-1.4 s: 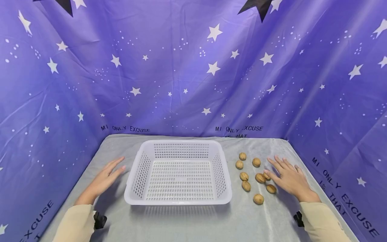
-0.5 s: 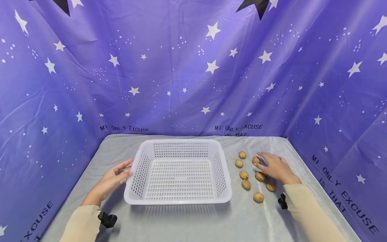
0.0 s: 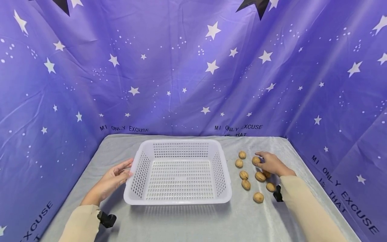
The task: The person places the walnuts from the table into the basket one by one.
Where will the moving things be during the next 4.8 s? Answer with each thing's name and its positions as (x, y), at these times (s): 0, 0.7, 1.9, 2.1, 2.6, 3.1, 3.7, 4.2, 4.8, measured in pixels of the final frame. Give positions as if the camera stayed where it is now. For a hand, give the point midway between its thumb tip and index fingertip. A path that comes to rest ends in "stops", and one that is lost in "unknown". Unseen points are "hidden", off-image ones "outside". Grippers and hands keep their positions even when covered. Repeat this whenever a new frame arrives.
walnut: (256, 161) (256, 158) (197, 144) (184, 149) (165, 161) (161, 166) stops
right hand: (258, 160) (258, 157) (198, 145) (185, 149) (166, 163) (162, 168) (164, 161) (180, 146) (220, 138)

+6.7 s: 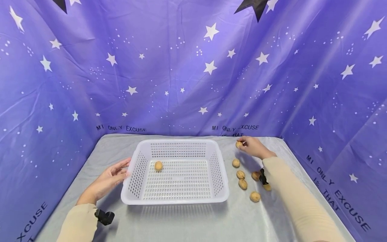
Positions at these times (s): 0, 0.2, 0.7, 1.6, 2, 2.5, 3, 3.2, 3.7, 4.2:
walnut: (239, 145) (234, 139) (214, 133) (174, 155) (171, 163) (169, 166) stops
right hand: (241, 144) (235, 139) (215, 134) (174, 158) (171, 166) (170, 168) (171, 159) (174, 153) (195, 142) (225, 142)

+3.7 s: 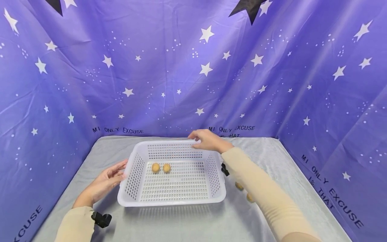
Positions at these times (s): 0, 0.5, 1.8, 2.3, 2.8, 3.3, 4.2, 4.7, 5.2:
walnut: (232, 164) (232, 164) (232, 159) (230, 147) (216, 140) (196, 146) (178, 164) stops
right hand: (192, 143) (221, 143) (235, 158) (231, 147) (217, 140) (198, 147) (178, 166) (177, 168) (176, 165)

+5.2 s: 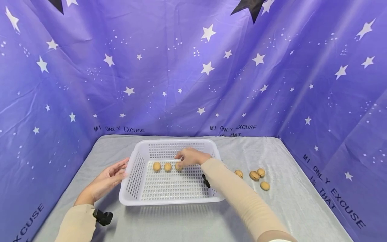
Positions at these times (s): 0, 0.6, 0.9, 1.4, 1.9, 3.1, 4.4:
walnut: (261, 173) (261, 173) (261, 173) (261, 173) (261, 173) (261, 172) (245, 151)
right hand: (177, 164) (181, 154) (190, 151) (216, 148) (239, 157) (264, 173) (247, 150)

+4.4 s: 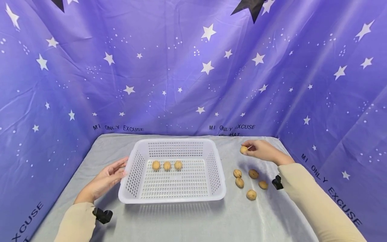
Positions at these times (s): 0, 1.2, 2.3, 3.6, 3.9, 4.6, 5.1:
walnut: (244, 150) (194, 146) (189, 165) stops
right hand: (246, 150) (195, 148) (189, 167) (197, 152) (209, 151) (244, 162) (254, 175)

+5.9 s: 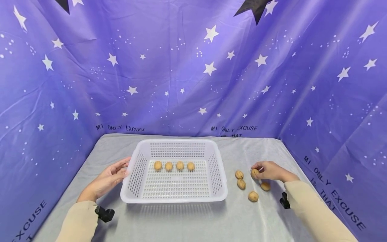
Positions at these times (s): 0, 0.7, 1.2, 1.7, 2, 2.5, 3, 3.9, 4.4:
walnut: (255, 173) (248, 161) (230, 150) (197, 150) (180, 156) (158, 169) (153, 178) stops
right hand: (257, 175) (249, 161) (231, 151) (198, 152) (180, 157) (159, 172) (153, 181) (156, 178) (166, 169)

